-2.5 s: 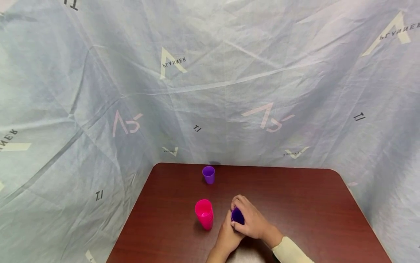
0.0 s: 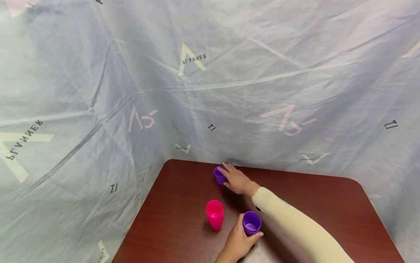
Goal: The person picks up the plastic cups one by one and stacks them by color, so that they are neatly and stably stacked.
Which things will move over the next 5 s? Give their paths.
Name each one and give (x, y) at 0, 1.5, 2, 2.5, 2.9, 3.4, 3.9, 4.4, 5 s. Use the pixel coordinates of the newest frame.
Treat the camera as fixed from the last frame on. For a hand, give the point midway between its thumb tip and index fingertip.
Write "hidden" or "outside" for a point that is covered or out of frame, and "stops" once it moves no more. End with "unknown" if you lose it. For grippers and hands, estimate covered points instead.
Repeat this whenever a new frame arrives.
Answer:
purple plastic cup: (219, 175) (219, 176) (222, 174) (228, 174) (236, 179) (247, 193) (254, 204) (253, 214) (252, 217)
right hand: (222, 176) (220, 176) (221, 175) (227, 175) (234, 175) (242, 183) (248, 194) (247, 210) (245, 215)

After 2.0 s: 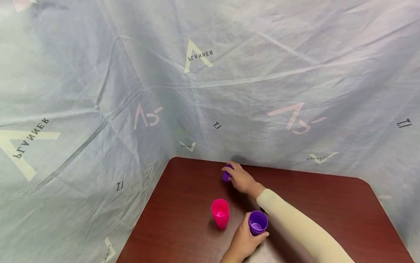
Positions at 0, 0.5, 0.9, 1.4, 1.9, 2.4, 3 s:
purple plastic cup: (227, 173) (233, 173) (242, 178) (254, 193) (260, 204) (260, 214) (258, 217)
right hand: (226, 174) (233, 174) (240, 174) (249, 182) (254, 193) (253, 210) (251, 215)

